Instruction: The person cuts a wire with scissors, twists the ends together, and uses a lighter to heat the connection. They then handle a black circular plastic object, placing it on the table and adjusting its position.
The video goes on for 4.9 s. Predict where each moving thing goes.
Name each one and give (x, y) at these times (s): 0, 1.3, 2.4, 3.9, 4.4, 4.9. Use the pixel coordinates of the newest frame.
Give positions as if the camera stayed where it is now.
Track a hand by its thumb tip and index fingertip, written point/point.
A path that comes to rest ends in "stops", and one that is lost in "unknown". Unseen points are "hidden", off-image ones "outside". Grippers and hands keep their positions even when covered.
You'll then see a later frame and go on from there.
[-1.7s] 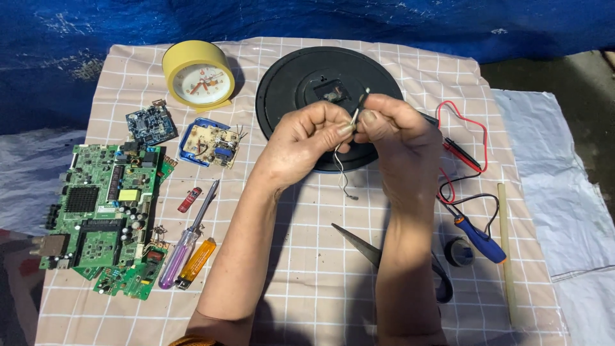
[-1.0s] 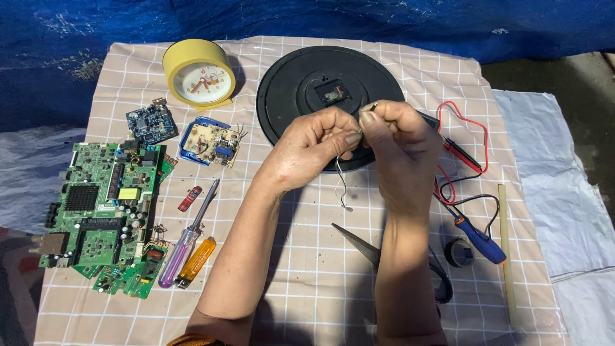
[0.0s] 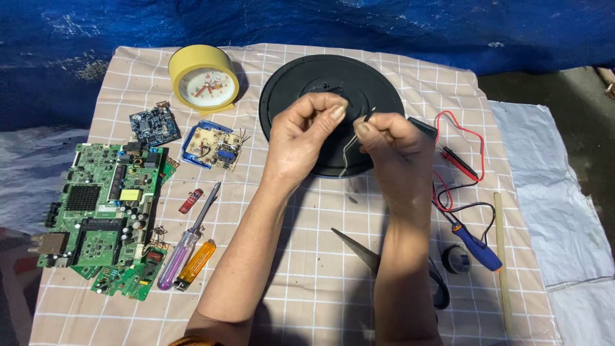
thin black and white wire: (347, 149) (339, 162) (339, 172) (396, 113) hidden hidden
left hand: (343, 106)/(345, 101) (346, 115)/(352, 107) (341, 127)/(345, 132) (365, 148)/(365, 132) (411, 196)/(411, 189) (343, 249)/(340, 233)
right hand: (359, 124)/(359, 128) (346, 129)/(343, 136) (337, 139)/(338, 148) (387, 121)/(383, 115) unknown

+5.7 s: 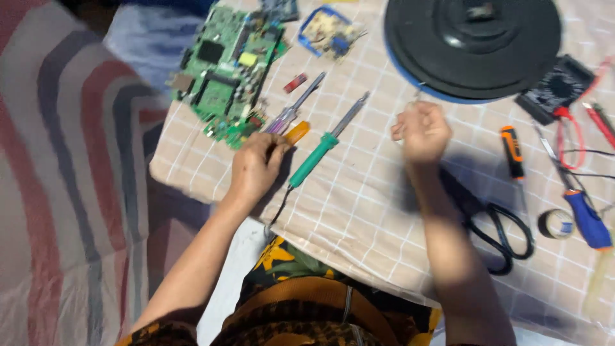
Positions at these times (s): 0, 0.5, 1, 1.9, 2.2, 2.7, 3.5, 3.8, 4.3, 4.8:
thin black and white wire: (413, 108) (392, 114) (396, 110) (394, 119) (393, 112) (388, 114) (397, 140) (396, 149) (401, 154) (406, 159)
orange lighter: (295, 135) (295, 135) (295, 135) (295, 135) (295, 135) (295, 135) (298, 131) (302, 133) (407, 112) (460, 103)
left hand: (287, 145)/(284, 143) (315, 132)/(310, 130) (301, 128)/(297, 123) (345, 146)/(338, 127) (374, 123)/(375, 111) (294, 90)/(290, 80) (297, 147)/(286, 130) (298, 145)/(294, 125) (402, 100)/(395, 92) (402, 114)/(387, 113)
right hand: (410, 108)/(412, 106) (389, 115)/(389, 113) (393, 114)/(391, 112) (393, 113)/(394, 110) (394, 113)/(397, 108) (382, 128)/(391, 120) (409, 112)/(414, 110) (429, 106)/(431, 103) (397, 122)/(411, 93) (463, 96)/(460, 99)

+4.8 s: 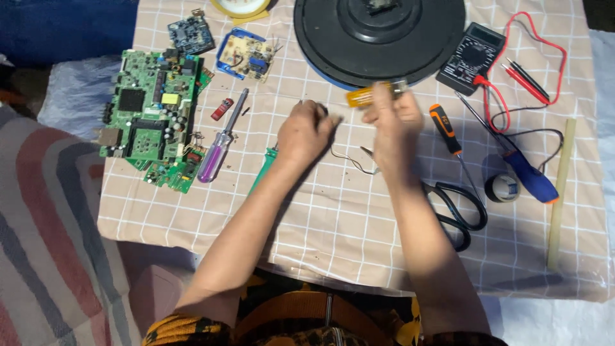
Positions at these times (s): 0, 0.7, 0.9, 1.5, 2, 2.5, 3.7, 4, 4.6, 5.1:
thin black and white wire: (344, 158) (325, 162) (323, 152) (323, 158) (330, 149) (326, 150) (316, 139) stops
orange lighter: (373, 94) (383, 104) (388, 101) (366, 107) (378, 95) (369, 98) (353, 109) (359, 114) stops
left hand: (333, 114)/(320, 115) (336, 120)/(327, 112) (325, 99)/(322, 100) (332, 114)/(325, 110) (336, 110)/(337, 110) (349, 110)/(349, 106) (333, 98)/(332, 94) (335, 99)/(335, 95) (340, 101)/(339, 96) (342, 103)/(341, 99)
right hand: (376, 87)/(378, 89) (374, 90)/(382, 93) (370, 97)/(374, 97) (349, 106)/(354, 104) (358, 97)/(361, 93) (354, 101)/(355, 104) (365, 87)/(347, 115) (366, 87)/(355, 125) stops

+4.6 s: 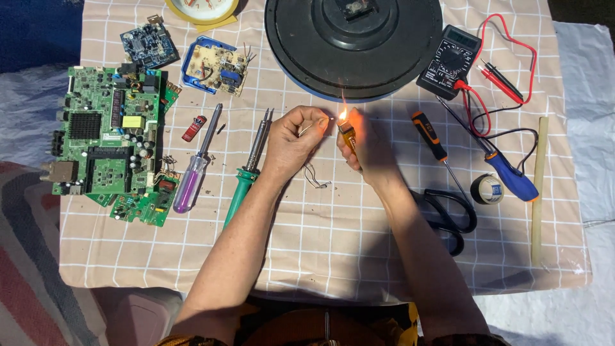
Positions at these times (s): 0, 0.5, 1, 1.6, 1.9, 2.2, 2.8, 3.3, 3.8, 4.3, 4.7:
thin black and white wire: (307, 165) (308, 165) (309, 165) (308, 167) (309, 167) (309, 166) (309, 166) (297, 152) (210, 170) (215, 143) (215, 143)
orange lighter: (350, 140) (348, 140) (355, 132) (357, 123) (353, 136) (354, 139) (349, 139) (369, 112) (360, 120) (317, 137) (314, 138)
left hand: (326, 120)/(325, 115) (328, 122)/(326, 117) (327, 122)/(327, 119) (326, 121)/(326, 117) (325, 121)/(325, 118) (329, 123)/(327, 118) (328, 123)/(327, 119) (292, 93)/(296, 88) (221, 121)/(223, 123) (181, 140)/(178, 136) (197, 192)/(178, 177)
right hand: (358, 106)/(343, 142) (354, 106)/(340, 145) (370, 100)/(344, 133) (337, 109)/(341, 133) (363, 100)/(342, 137) (364, 105)/(346, 143) (360, 103)/(338, 142) (348, 110)/(353, 121) (339, 118)/(346, 124) (321, 137)/(319, 124) (318, 136)/(316, 129)

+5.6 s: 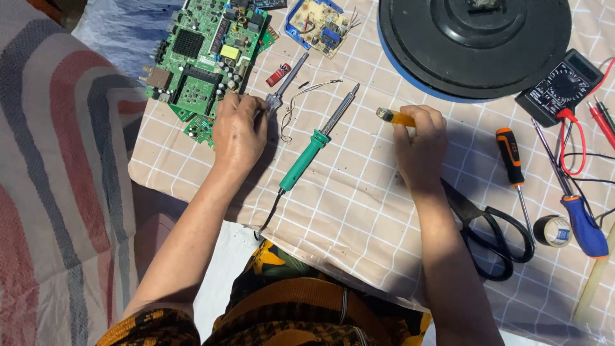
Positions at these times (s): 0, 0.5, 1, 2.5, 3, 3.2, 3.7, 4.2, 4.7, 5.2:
orange lighter: (398, 118) (395, 118) (397, 119) (388, 131) (388, 131) (388, 131) (388, 131) (388, 131) (385, 122) (443, 157)
black-handled scissors: (471, 213) (471, 213) (471, 213) (471, 213) (468, 212) (478, 215) (527, 215) (534, 223) stops
green soldering iron: (320, 138) (320, 138) (320, 138) (320, 138) (320, 138) (320, 138) (320, 138) (320, 138) (318, 141) (279, 124)
orange and black screwdriver: (513, 169) (513, 169) (513, 169) (513, 169) (513, 169) (513, 169) (533, 164) (538, 160) stops
left hand: (263, 117)/(261, 111) (293, 117)/(294, 117) (290, 124)/(285, 119) (361, 190)/(358, 191) (360, 191)/(361, 189) (360, 192)/(361, 189) (361, 192)/(362, 192) (387, 192)/(384, 191) (312, 174)/(308, 151) (272, 154)/(269, 132)
right hand: (399, 123)/(402, 111) (396, 123)/(399, 113) (393, 125)/(399, 113) (550, 117)/(554, 116) (442, 208)/(458, 188) (456, 211)/(467, 195) (516, 215)/(537, 205) (473, 201)/(478, 196) (388, 138)/(396, 118) (443, 169)/(451, 159)

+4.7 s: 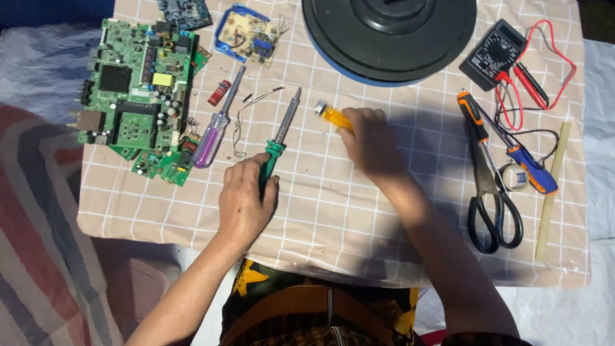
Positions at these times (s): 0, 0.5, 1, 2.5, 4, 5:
orange lighter: (335, 117) (395, 140) stops
green soldering iron: (275, 149) (232, 141) (226, 139) (242, 122) stops
black round plastic clock body: (389, 15) (389, 15) (389, 15) (389, 15) (387, 15) (372, 130)
left hand: (276, 182)/(267, 161) (232, 172)/(224, 150) (230, 170)/(222, 158) (277, 159)/(269, 144) outside (282, 130)/(276, 123)
right hand: (342, 132)/(345, 112) (398, 151)/(402, 140) (327, 142)/(319, 135) (399, 140)/(399, 130) (452, 4)/outside (447, 133)/(463, 116)

